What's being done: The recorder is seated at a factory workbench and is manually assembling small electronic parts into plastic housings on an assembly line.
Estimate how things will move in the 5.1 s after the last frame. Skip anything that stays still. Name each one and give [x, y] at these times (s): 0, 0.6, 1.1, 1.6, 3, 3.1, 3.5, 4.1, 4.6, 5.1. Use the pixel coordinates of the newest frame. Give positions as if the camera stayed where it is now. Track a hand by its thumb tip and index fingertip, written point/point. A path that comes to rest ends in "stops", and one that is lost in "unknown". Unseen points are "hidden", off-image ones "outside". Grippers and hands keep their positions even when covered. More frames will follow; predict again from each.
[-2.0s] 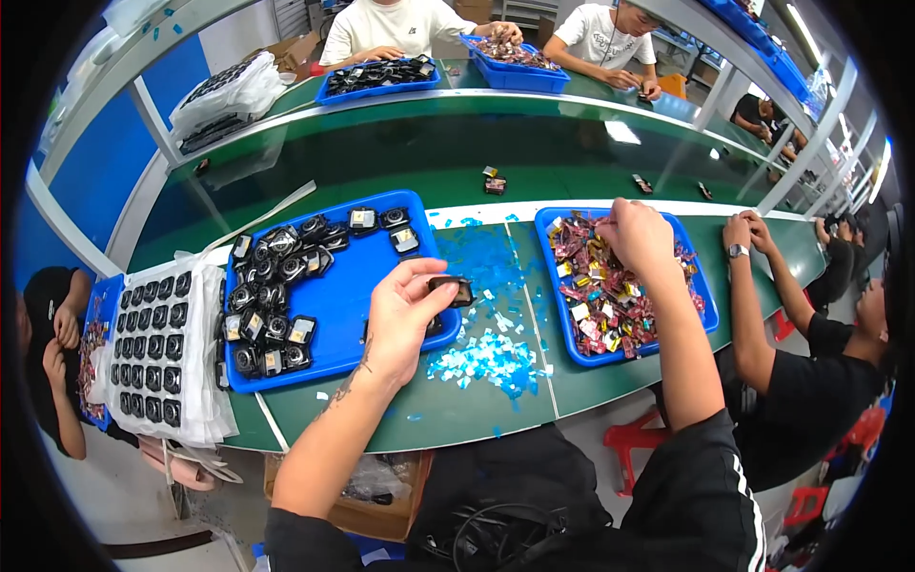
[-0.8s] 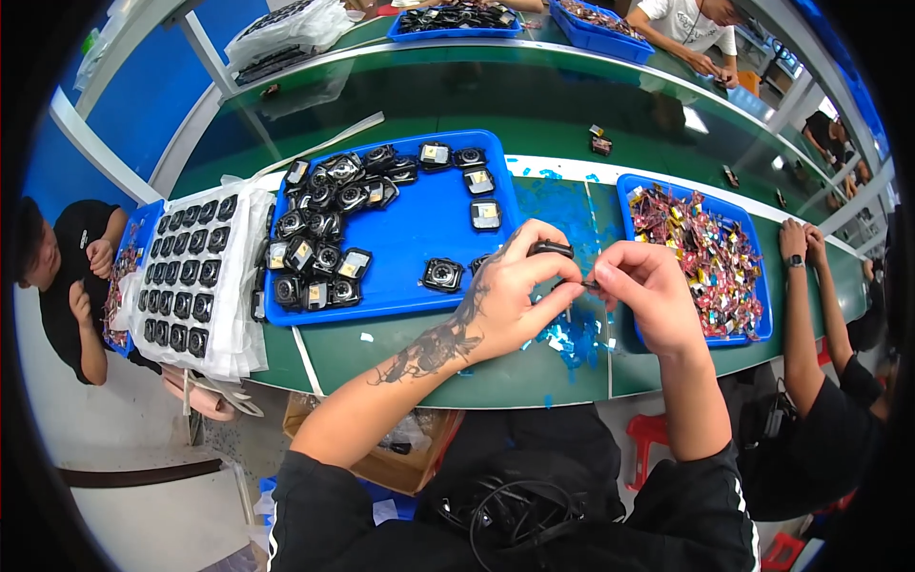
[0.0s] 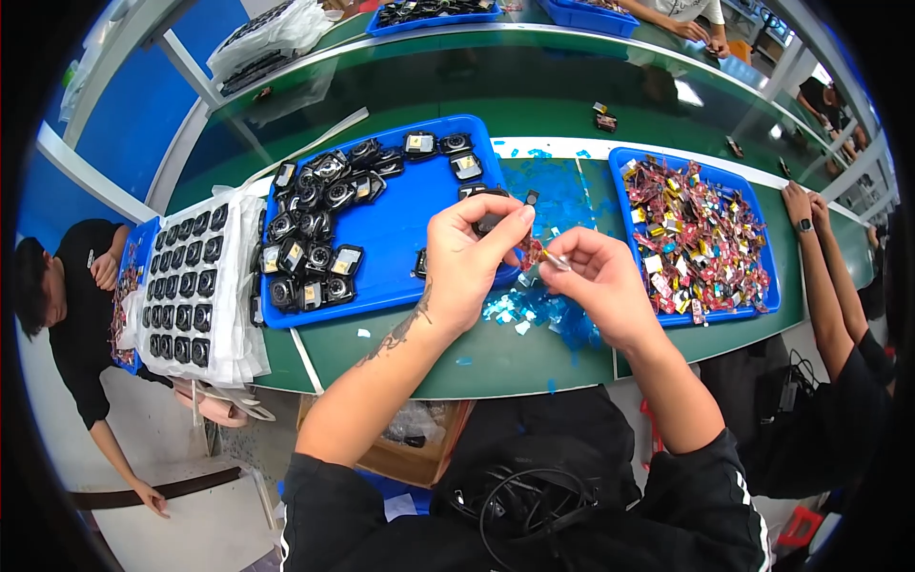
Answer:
black plastic watch housing: [490, 207] [498, 213] [490, 213] [531, 234] [566, 228] [568, 229] [575, 235] [559, 222] [556, 243] [561, 252]
red circuit board with battery: [530, 252] [550, 250] [541, 245] [555, 278] [562, 272] [563, 274] [567, 278] [554, 263] [577, 274] [579, 283]
left hand: [526, 215]/[527, 213] [534, 219]/[536, 220] [530, 217]/[529, 216] [561, 260]/[560, 261] [559, 253]/[568, 214] [559, 255]/[570, 217] [559, 259]/[578, 219] [539, 240]/[557, 200] [553, 268]/[574, 247] [555, 277]/[570, 258]
right hand: [540, 274]/[544, 256] [550, 278]/[554, 249] [602, 271]/[604, 258] [615, 253]/[606, 223] [575, 246]/[573, 236] [575, 247]/[574, 236] [581, 255]/[595, 251] [552, 286]/[558, 265] [606, 288]/[605, 261] [587, 274]/[592, 266]

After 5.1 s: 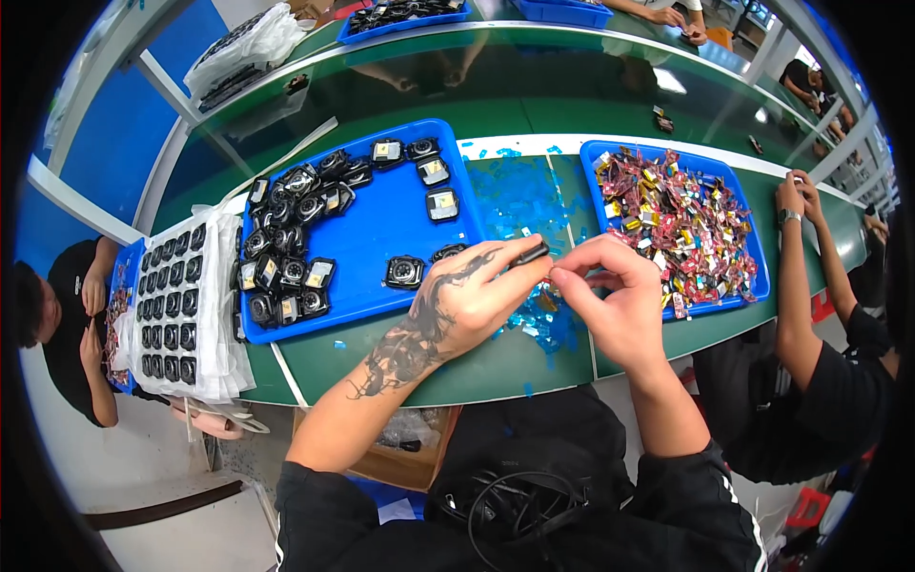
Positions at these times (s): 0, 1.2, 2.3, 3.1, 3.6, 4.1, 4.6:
black plastic watch housing: [529, 255] [529, 243] [527, 246] [524, 114] [558, 107] stops
red circuit board with battery: [549, 286] [549, 258] [546, 246] [517, 116] [557, 104] stops
black plastic watch housing: [405, 272] [405, 272] [405, 272] [408, 276] [488, 224] [497, 256] [495, 238]
left hand: [526, 279]/[539, 260] [530, 268]/[536, 208] [537, 268]/[534, 228] [411, 293]/[387, 264] [473, 250]/[468, 244] [503, 252]/[510, 249] [525, 277]/[535, 244]
right hand: [558, 276]/[563, 267] [560, 268]/[584, 245] [545, 264]/[571, 237] [522, 125]/[540, 104] [504, 217]/[493, 204] [607, 242]/[612, 207] [689, 215]/[687, 217]

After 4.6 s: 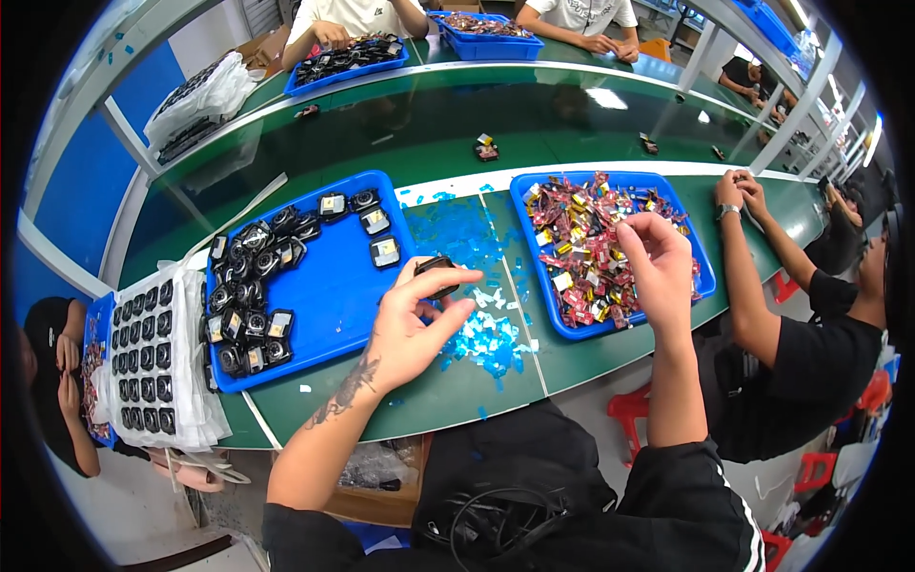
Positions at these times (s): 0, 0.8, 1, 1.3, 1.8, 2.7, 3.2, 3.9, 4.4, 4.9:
black plastic watch housing: [436, 276] [452, 284] [455, 291] [445, 280] [456, 286] [460, 290] [429, 279] [463, 273] [466, 275] [470, 288]
red circuit board with battery: hidden [472, 314] [474, 323] [474, 319] [485, 329] [487, 310] [472, 302] [462, 304] [461, 310] [460, 322]
left hand: [468, 308]/[475, 277] [490, 316]/[488, 306] [493, 319]/[492, 314] [497, 313]/[485, 312] [502, 326]/[491, 317] [488, 316]/[483, 301] [472, 289]/[471, 288] [472, 296]/[475, 244] [478, 303]/[481, 251] [476, 310]/[487, 252]
right hand: [620, 230]/[619, 232] [503, 280]/[498, 281] [521, 264]/[517, 263] [598, 240]/[601, 224] [505, 281]/[505, 287] [496, 276]/[502, 285] [501, 277]/[500, 271] [486, 282]/[484, 274] [484, 289]/[490, 281] [495, 287]/[521, 286]

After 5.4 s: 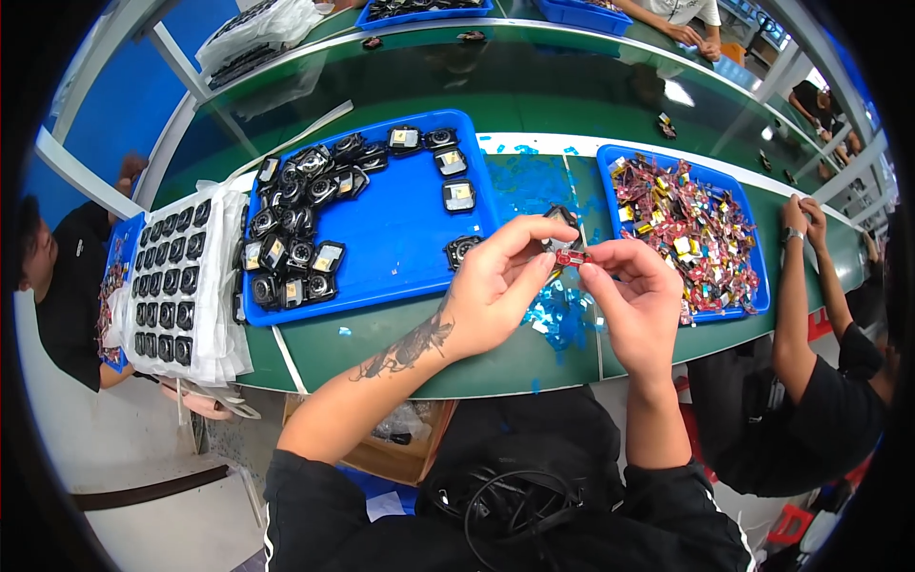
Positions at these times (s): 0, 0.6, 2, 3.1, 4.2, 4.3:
black plastic watch housing: [560, 225] [561, 253] [548, 119] [574, 106] stops
red circuit board with battery: [570, 256] [582, 277] [542, 128] [569, 107] stops
black plastic watch housing: [457, 196] [457, 196] [465, 192] [504, 219] [540, 235] [539, 236]
left hand: [546, 263]/[566, 227] [550, 281]/[561, 263] [461, 193]/[466, 162] [501, 207]/[514, 198] [554, 282]/[565, 254] [558, 288]/[566, 265]
right hand: [584, 275]/[590, 250] [592, 265]/[587, 261] [556, 125]/[564, 104] [650, 182]/[661, 182] [594, 267]/[588, 252] [588, 268]/[586, 252]

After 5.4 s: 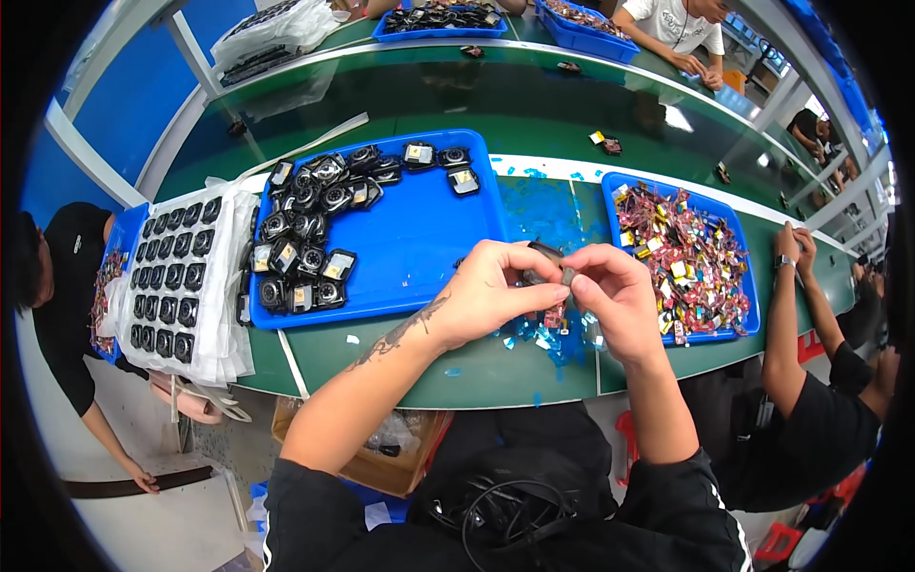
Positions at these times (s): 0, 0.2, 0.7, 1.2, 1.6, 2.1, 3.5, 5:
black plastic watch housing: [543, 257] [539, 244] [554, 237] [563, 239] [567, 255] [553, 231] [563, 269] [565, 266]
red circuit board with battery: [555, 313] [566, 287] [550, 275] [555, 277] [552, 288] [565, 266] [560, 288] [553, 269]
left hand: [562, 290]/[566, 289] [550, 271]/[562, 251] [545, 260]/[555, 222] [550, 267]/[562, 225] [551, 273]/[567, 232] [540, 255]/[560, 229] [566, 302]/[573, 282] [560, 283]/[562, 245]
right hand: [569, 284]/[564, 262] [594, 276]/[601, 265] [561, 262]/[565, 250] [565, 259]/[568, 251] [563, 257]/[596, 260] [575, 282]/[581, 262] [576, 294]/[586, 277] [566, 283]/[584, 250]

